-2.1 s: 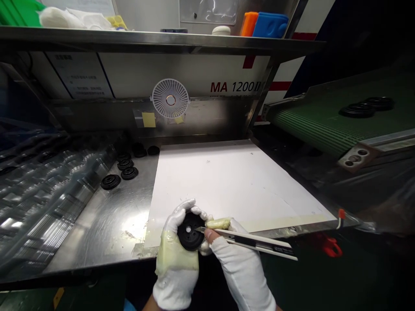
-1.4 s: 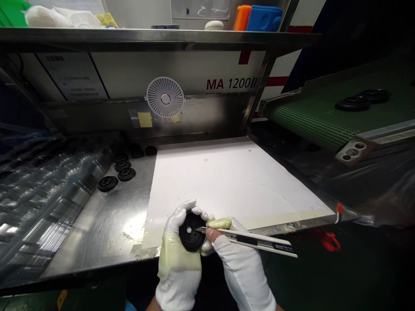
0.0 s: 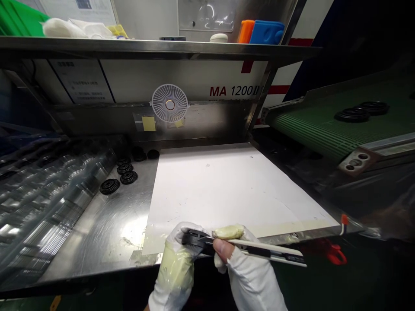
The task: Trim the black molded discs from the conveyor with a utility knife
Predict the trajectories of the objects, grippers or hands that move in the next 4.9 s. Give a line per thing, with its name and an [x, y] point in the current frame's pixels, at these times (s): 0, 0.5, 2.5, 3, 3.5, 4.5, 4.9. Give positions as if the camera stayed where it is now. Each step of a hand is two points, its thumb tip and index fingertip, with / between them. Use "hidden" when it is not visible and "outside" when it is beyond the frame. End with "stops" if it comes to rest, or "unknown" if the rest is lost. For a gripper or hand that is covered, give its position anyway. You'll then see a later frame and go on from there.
white utility knife: [253, 249] [253, 253] [413, 59] [345, 84] [200, 199] [194, 217] [198, 215]
black molded disc: [197, 241] [196, 240] hidden hidden [100, 203] stops
black molded disc: [352, 116] [352, 116] [352, 116] [343, 98] [193, 217] [184, 215] [185, 215]
right hand: [212, 235]/[216, 238] [215, 242]/[218, 246] [389, 78]/[409, 55] [340, 91]/[342, 95] [199, 208]/[196, 206] [200, 220]/[198, 225] [203, 219]/[201, 228]

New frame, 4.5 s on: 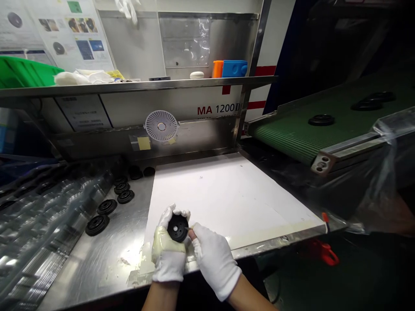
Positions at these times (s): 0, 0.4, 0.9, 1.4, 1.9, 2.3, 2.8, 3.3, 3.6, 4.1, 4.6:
right hand: [194, 231]/[192, 237] [196, 230]/[195, 239] [190, 235]/[189, 244] [190, 235]/[188, 242] [189, 235]/[188, 238] [194, 234]/[191, 235] [195, 234]/[191, 233] [195, 236]/[192, 237] [187, 239]/[185, 246] [191, 239]/[189, 247] [192, 240]/[189, 250]

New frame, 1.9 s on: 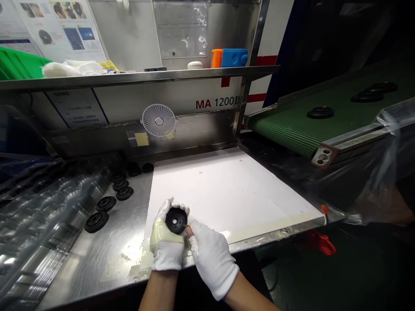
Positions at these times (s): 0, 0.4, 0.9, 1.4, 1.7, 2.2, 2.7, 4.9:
white utility knife: [187, 225] [191, 224] [192, 224] [191, 225] hidden hidden hidden [246, 252]
black molded disc: [176, 220] [178, 222] [178, 222] [177, 224] [176, 221] [180, 220] [179, 222] [176, 234]
left hand: [172, 205]/[170, 200] [173, 208]/[174, 199] [174, 207]/[175, 199] [173, 208]/[175, 200] [171, 207]/[169, 199] [176, 205]/[173, 197] [176, 205]/[175, 202] [176, 229]/[176, 206]
right hand: [190, 229]/[188, 233] [194, 228]/[192, 229] [195, 228]/[192, 228] [195, 230]/[192, 232] [188, 233]/[186, 240] [191, 233]/[189, 241] [192, 235]/[189, 244] [236, 256]/[229, 238]

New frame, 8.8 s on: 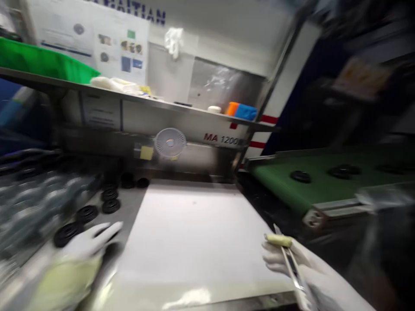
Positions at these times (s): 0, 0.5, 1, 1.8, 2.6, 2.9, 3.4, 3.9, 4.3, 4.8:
white utility knife: [292, 268] hidden hidden [176, 260] [173, 260] [173, 260] [172, 260] [172, 260] [170, 262] [168, 267]
black molded disc: [300, 176] hidden hidden [153, 257] [156, 259] [156, 257] [156, 253] [155, 261] stops
left hand: [127, 238]/[135, 225] [118, 213]/[125, 213] [143, 229]/[153, 220] [156, 236]/[158, 231] [159, 236]/[161, 232] [160, 237]/[161, 232] [156, 235]/[159, 230] [159, 237]/[162, 228] [155, 237]/[157, 229] [155, 240]/[160, 227]

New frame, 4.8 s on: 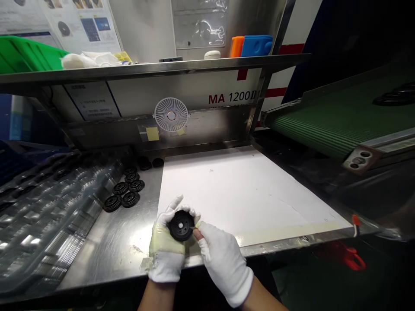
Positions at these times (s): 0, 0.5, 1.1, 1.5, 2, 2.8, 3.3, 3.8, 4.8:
white utility knife: [195, 228] hidden hidden hidden hidden [201, 232] [200, 235] [207, 230] [262, 306]
black molded disc: [181, 225] [182, 224] [183, 226] [183, 225] [185, 224] [188, 226] [189, 227] [194, 227] [245, 310]
left hand: [177, 209]/[180, 198] [177, 209]/[180, 199] [178, 210]/[182, 199] [176, 210]/[176, 200] [179, 208]/[179, 199] [182, 210]/[184, 198] [185, 209]/[188, 199] [189, 206]/[191, 201] [235, 270]/[233, 245]
right hand: [198, 231]/[195, 236] [198, 235]/[195, 242] [201, 236]/[196, 240] [196, 241]/[194, 249] [197, 241]/[196, 250] [205, 238]/[201, 241] [207, 240]/[202, 243] [211, 237]/[207, 242] outside

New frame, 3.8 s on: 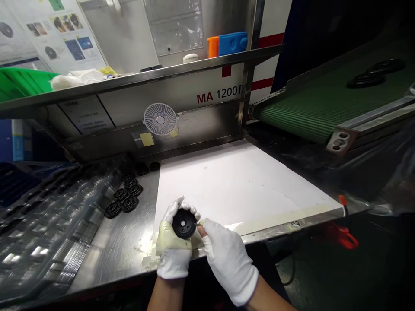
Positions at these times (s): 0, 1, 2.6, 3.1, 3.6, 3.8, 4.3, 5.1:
white utility knife: [198, 225] [236, 283] [253, 215] [231, 214] [202, 214] [201, 216] [197, 220] [208, 213]
black molded disc: [184, 223] [216, 286] [194, 206] [193, 207] [190, 217] stops
left hand: [179, 204]/[180, 200] [204, 252]/[206, 232] [196, 198]/[192, 184] [197, 204]/[194, 197] [194, 215]/[191, 206] [197, 218]/[191, 208] [195, 218]/[191, 210] [195, 214]/[192, 213]
right hand: [202, 231]/[200, 236] [251, 293]/[237, 294] [260, 219]/[254, 218] unknown

